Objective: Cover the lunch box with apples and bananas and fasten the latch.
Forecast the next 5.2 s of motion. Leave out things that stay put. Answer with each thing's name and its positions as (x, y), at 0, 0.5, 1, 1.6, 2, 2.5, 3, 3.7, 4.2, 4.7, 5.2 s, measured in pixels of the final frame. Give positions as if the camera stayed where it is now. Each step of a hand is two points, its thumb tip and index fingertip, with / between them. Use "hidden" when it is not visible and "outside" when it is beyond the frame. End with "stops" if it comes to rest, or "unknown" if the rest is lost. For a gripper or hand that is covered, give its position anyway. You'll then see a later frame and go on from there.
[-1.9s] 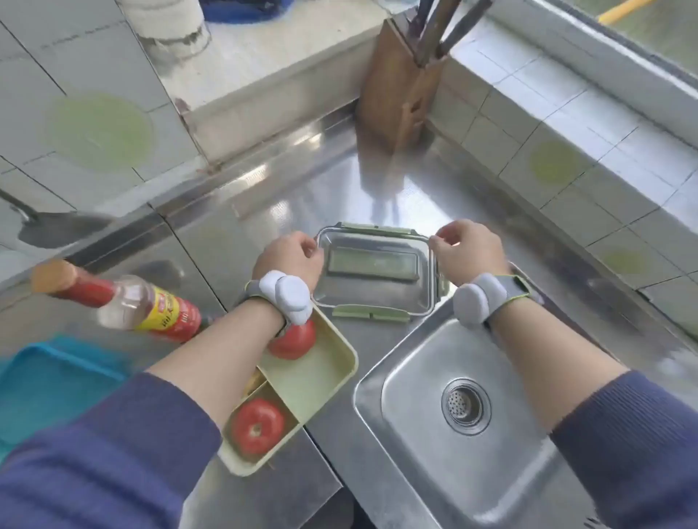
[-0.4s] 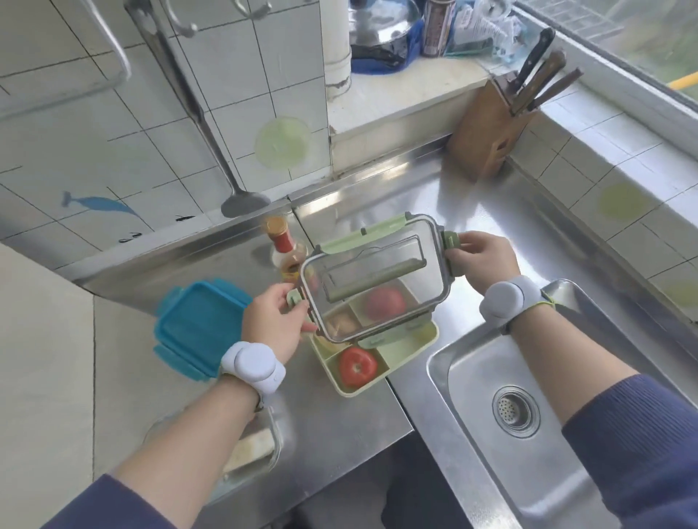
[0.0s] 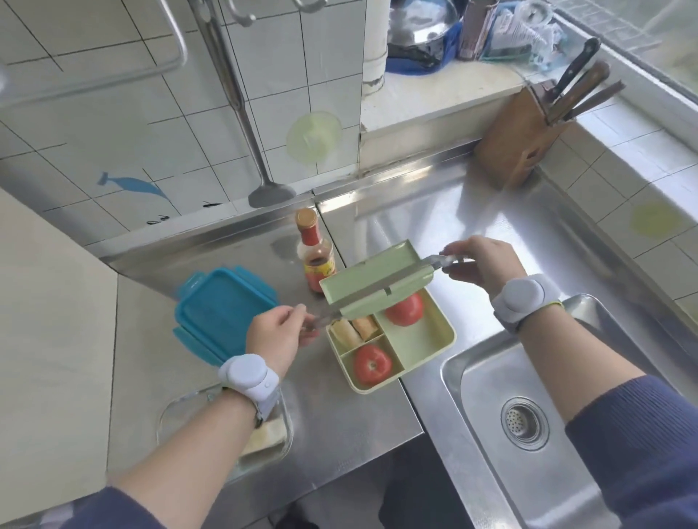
clear lunch box lid with green latches: (376, 286) (385, 325) (389, 332) (391, 337) stops
left hand: (300, 313)/(313, 321) (334, 351)/(305, 315) (323, 354)/(323, 328) (337, 353)/(326, 335) (331, 355)/(339, 341) (349, 379)/(311, 370) (386, 393)/(385, 395) (381, 391)/(379, 401) (332, 360)/(317, 342) (349, 315)/(332, 337) (375, 353)/(316, 328)
right hand: (460, 252)/(445, 253) (446, 300)/(436, 273) (447, 301)/(436, 281) (439, 300)/(437, 287) (442, 296)/(440, 291) (445, 301)/(449, 295) (446, 305)/(446, 303) (449, 310)/(450, 307) (446, 314)/(450, 314) (423, 294)/(440, 330) (409, 342)/(441, 330)

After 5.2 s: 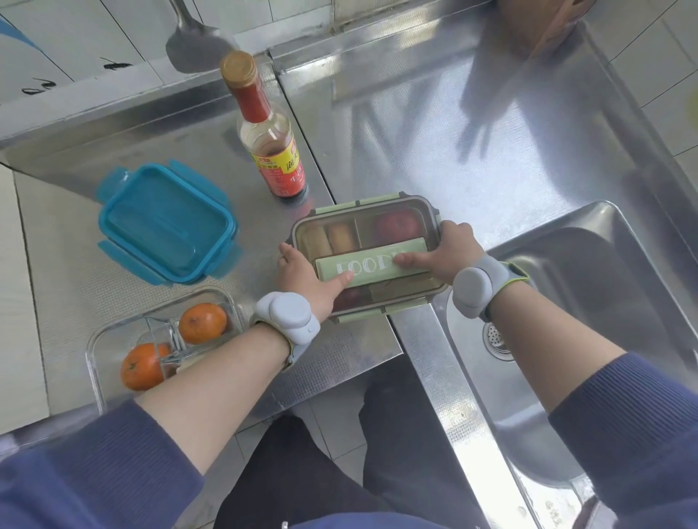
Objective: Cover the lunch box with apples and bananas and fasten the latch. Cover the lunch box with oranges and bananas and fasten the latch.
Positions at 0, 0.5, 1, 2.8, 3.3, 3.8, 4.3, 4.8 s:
blue lunch box lid: (167, 222) (167, 222) (167, 222) (167, 222) (169, 224) (171, 228) (85, 234) (151, 354)
left hand: (351, 271)/(280, 241) (352, 270)/(277, 238) (355, 271)/(278, 239) (363, 272)/(344, 196) (107, 222)/(110, 206) (98, 211)/(94, 212) outside/(12, 271) (68, 365)/(78, 339)
right hand: (392, 258)/(432, 243) (379, 268)/(436, 231) (370, 276)/(441, 211) (367, 333)/(355, 236) (219, 237)/(240, 239) (225, 244)/(243, 250) (214, 211)/(206, 211) (225, 314)/(241, 274)

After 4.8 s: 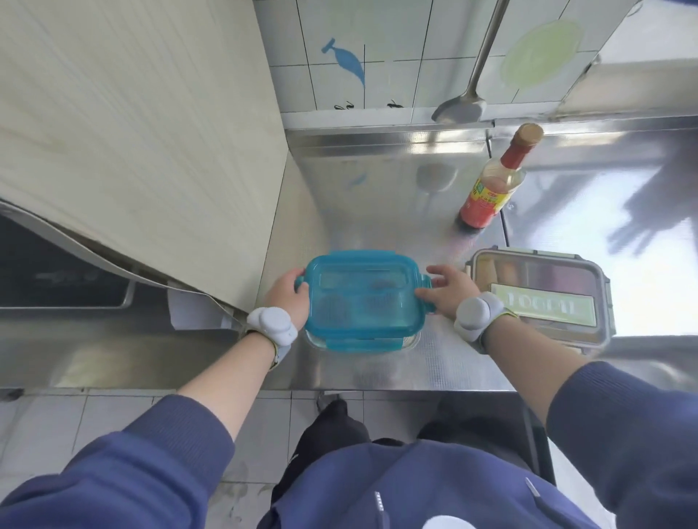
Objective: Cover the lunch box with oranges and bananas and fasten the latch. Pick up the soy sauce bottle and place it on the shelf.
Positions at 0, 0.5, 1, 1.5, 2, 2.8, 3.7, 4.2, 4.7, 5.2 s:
soy sauce bottle: (495, 185) (495, 185) (495, 185) (495, 185) (495, 185) (495, 185) outside hidden outside hidden
left hand: (301, 282)/(305, 269) (324, 293)/(314, 294) (318, 290)/(319, 299) (361, 360)/(366, 289) (356, 331)/(365, 285) (460, 191)/(461, 163) outside unknown
right hand: (413, 292)/(426, 269) (403, 297)/(414, 297) (405, 299)/(413, 307) (380, 279)/(371, 255) (370, 280)/(368, 264) (505, 193)/(517, 194) outside unknown

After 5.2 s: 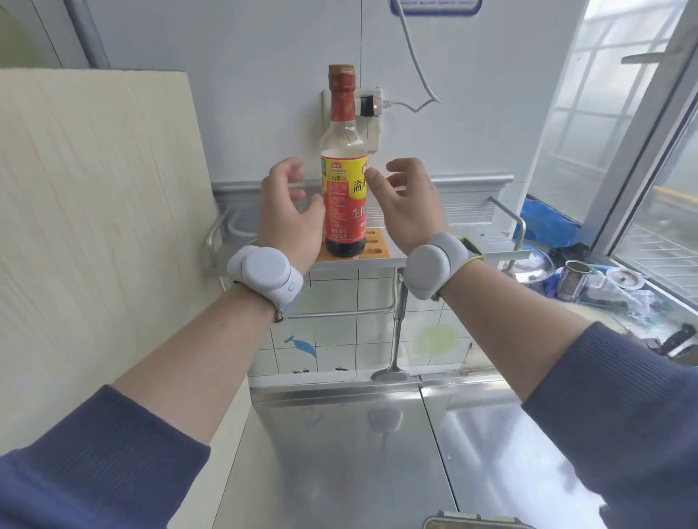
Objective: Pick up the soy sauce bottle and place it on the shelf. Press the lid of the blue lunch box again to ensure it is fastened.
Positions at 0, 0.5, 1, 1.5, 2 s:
left hand: (314, 196)/(302, 162) (306, 499)/(300, 447) outside outside outside
right hand: (369, 169)/(384, 169) (322, 481)/(338, 442) outside outside outside

